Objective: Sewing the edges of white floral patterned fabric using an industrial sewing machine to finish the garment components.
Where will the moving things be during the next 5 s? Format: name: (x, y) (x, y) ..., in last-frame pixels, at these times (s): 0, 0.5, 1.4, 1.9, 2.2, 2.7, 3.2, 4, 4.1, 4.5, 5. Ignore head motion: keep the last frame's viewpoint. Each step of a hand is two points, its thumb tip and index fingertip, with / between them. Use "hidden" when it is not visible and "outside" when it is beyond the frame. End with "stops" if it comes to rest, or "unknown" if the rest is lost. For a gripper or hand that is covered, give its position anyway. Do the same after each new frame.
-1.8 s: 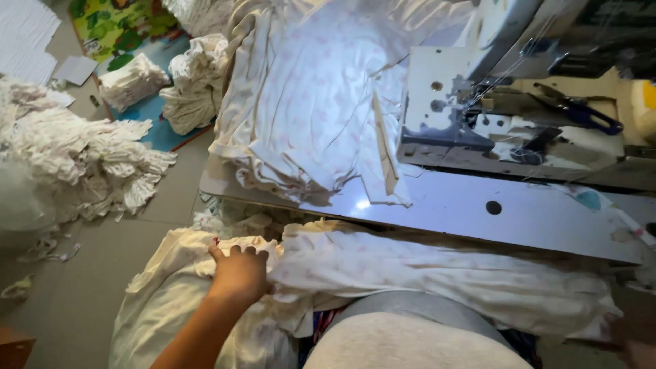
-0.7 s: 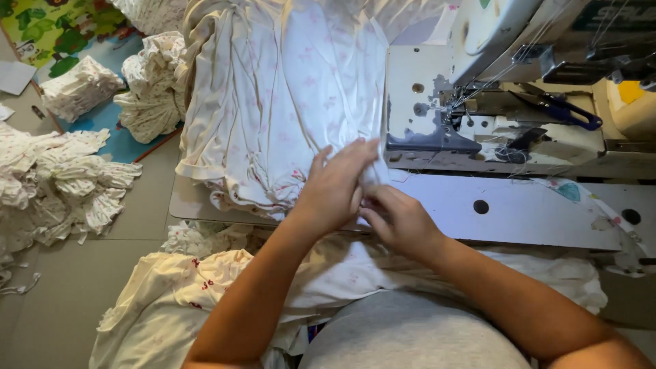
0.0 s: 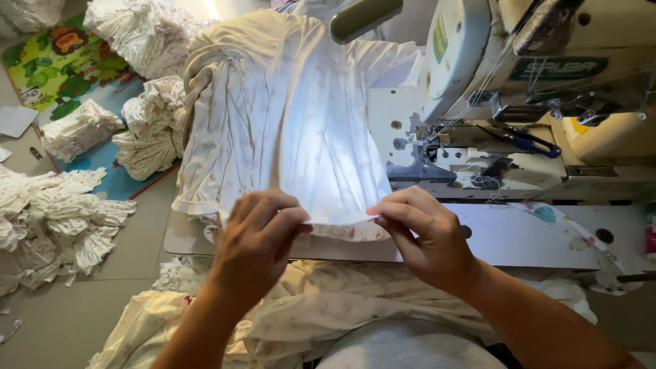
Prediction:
white floral garment: (330, 144) (325, 154) (378, 181) (385, 186) (385, 184) (383, 182) (384, 179) (313, 158) (315, 174) (298, 153) (289, 203)
left hand: (309, 224)/(306, 221) (296, 167)/(296, 159) (426, 106)/(416, 102) (422, 112)/(412, 105) (411, 105)/(408, 100) (414, 92)/(409, 92) (407, 85)/(410, 84) (209, 99)/(198, 77) (236, 104)/(237, 63) (353, 211)/(342, 211) (209, 303)/(241, 278)
right hand: (377, 215)/(368, 213) (398, 223)/(392, 208) (437, 210)/(430, 232) (431, 216)/(431, 241) (431, 218)/(415, 233) (429, 208)/(425, 230) (429, 192)/(419, 209) (435, 212)/(404, 206) (420, 211)/(390, 210) (440, 199)/(415, 201) (379, 206)/(377, 191)

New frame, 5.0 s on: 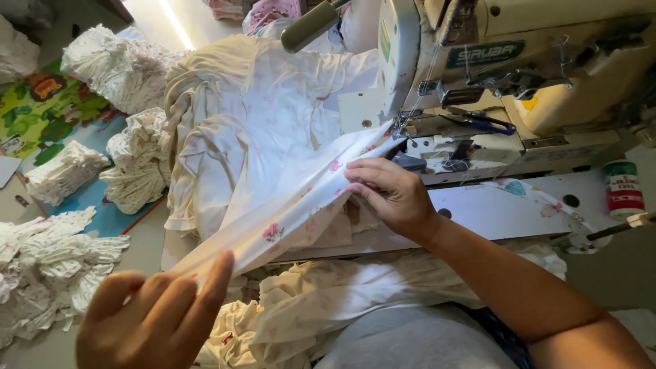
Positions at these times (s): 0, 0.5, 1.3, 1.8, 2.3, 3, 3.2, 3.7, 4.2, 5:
white floral garment: (272, 200) (319, 193) (295, 175) (294, 169) (277, 167) (270, 207) (304, 189) (294, 184) (293, 175) (278, 166)
left hand: (200, 276)/(227, 253) (261, 214)/(234, 232) (377, 154)/(366, 131) (367, 124)/(362, 118) (356, 106)/(354, 103) (205, 301)/(159, 334) (243, 199)/(210, 246) (380, 161)/(369, 142) (367, 126)/(359, 111) (348, 97)/(344, 93)
right hand: (350, 187)/(346, 174) (424, 252)/(416, 240) (420, 230)/(413, 223) (408, 196)/(402, 189) (403, 155)/(398, 153) (357, 200)/(352, 194) (393, 235)/(387, 228) (429, 250)/(420, 243) (411, 212)/(403, 201) (402, 155)/(395, 152)

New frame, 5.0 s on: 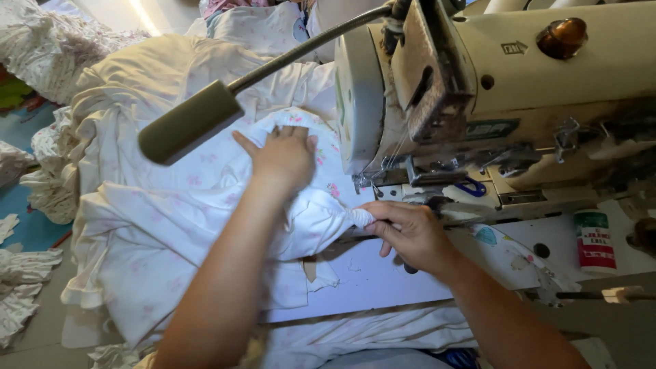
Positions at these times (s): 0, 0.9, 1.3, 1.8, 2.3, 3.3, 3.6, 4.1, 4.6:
white floral garment: (215, 231) (240, 293) (229, 268) (229, 248) (222, 237) (240, 284) (228, 261) (233, 244) (217, 250)
left hand: (308, 138)/(305, 128) (123, 314)/outside (339, 219)/(323, 191) (325, 183)/(318, 163) (316, 142)/(312, 138) (155, 260)/(131, 297) (336, 202)/(332, 192) (331, 181)/(329, 175) (290, 175)/(289, 182)
right hand: (370, 224)/(362, 220) (355, 337)/(349, 324) (387, 324)/(380, 316) (378, 287)/(369, 275) (370, 226)/(362, 226) (346, 334)/(343, 327) (383, 318)/(374, 310) (384, 306)/(376, 297) (369, 284)/(360, 273)

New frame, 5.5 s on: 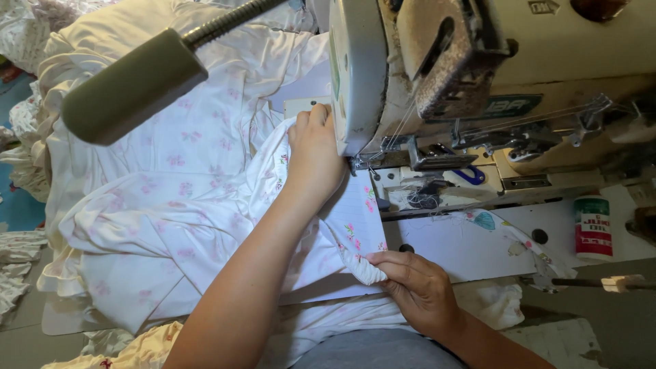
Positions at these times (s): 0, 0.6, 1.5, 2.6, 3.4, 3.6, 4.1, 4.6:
white floral garment: (215, 231) (210, 226) (160, 330) (178, 334) (218, 261) (221, 253) (214, 234) (207, 218)
left hand: (329, 154)/(340, 122) (324, 92)/(321, 95) outside outside (341, 198)/(331, 216) (335, 195)/(332, 173) (325, 160)/(324, 139) (310, 110)/(313, 108)
right hand: (378, 280)/(371, 266) (368, 239)/(365, 224) (316, 248)/(300, 242) (308, 262)/(299, 252) (379, 311)/(370, 304) (392, 316)/(386, 309) (377, 278)/(376, 268) (367, 219)/(364, 212)

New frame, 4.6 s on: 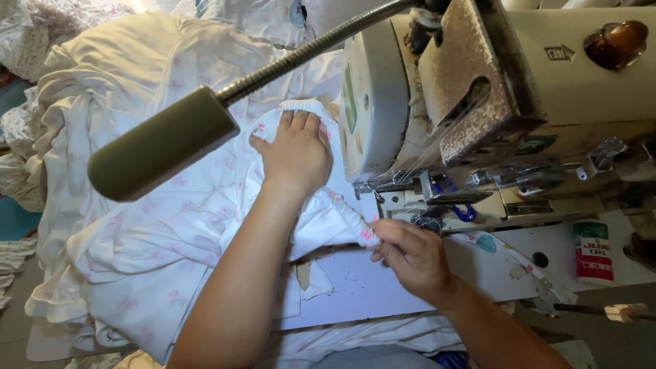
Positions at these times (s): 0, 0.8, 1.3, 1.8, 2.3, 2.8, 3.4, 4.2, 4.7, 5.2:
white floral garment: (210, 241) (213, 322) (236, 274) (225, 256) (222, 223) (251, 245) (226, 248) (225, 252) (224, 245) (228, 252)
blue-handled thread snips: (454, 203) (454, 203) (454, 203) (454, 203) (454, 203) (454, 203) (446, 193) (414, 242) (378, 249) (377, 252)
left hand: (316, 131)/(318, 128) outside (340, 222)/(329, 191) (329, 180)/(325, 156) (312, 131)/(310, 124) (284, 142)/(272, 172) (362, 211)/(350, 205) (333, 238)/(337, 251) (334, 248)/(340, 259) (339, 254)/(345, 264)
right hand: (374, 244)/(371, 238) (320, 368)/(309, 351) outside (388, 346)/(389, 333) (373, 284)/(369, 276) (376, 235)/(367, 236) (438, 189)/(448, 185) (423, 252)/(420, 234) (369, 252)/(377, 238) (369, 255)/(379, 243)

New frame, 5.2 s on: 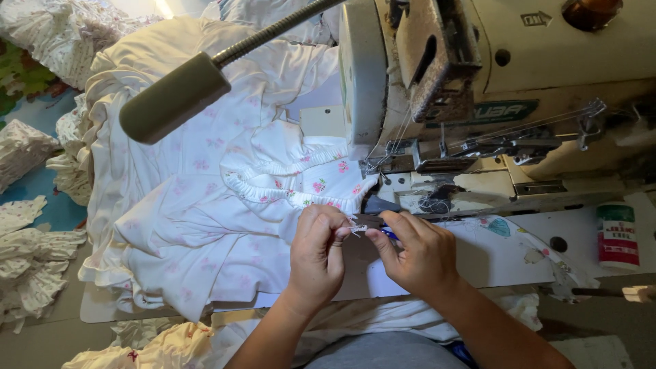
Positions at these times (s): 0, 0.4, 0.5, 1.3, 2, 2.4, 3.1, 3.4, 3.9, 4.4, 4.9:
white floral garment: (241, 220) (236, 221) (238, 220) (262, 236) (262, 234) (259, 235) (258, 240) (255, 239) (248, 228) (242, 216) (237, 211)
blue-handled thread snips: (379, 227) (406, 217) (410, 220) (400, 252) (401, 254) (403, 254) (507, 159) (485, 155) (485, 155) (485, 155) hidden
left hand: (341, 224)/(347, 235) (344, 204)/(322, 181) (349, 213)/(333, 198) (382, 290)/(375, 299) (382, 292)/(377, 298) (380, 291)/(375, 300) (390, 288)/(377, 298) (400, 291)/(385, 301) (342, 191)/(336, 163) (338, 158)/(332, 132) (334, 127)/(327, 112)
right hand: (373, 230)/(383, 220) (398, 221)/(410, 211) (401, 226)/(413, 215) (393, 256)/(403, 241) (400, 254)/(406, 244) (403, 252)/(410, 243) (507, 175)/(490, 154) (442, 226)/(431, 231) (397, 284)/(388, 276) (394, 249)/(380, 245) (376, 214)/(369, 208)

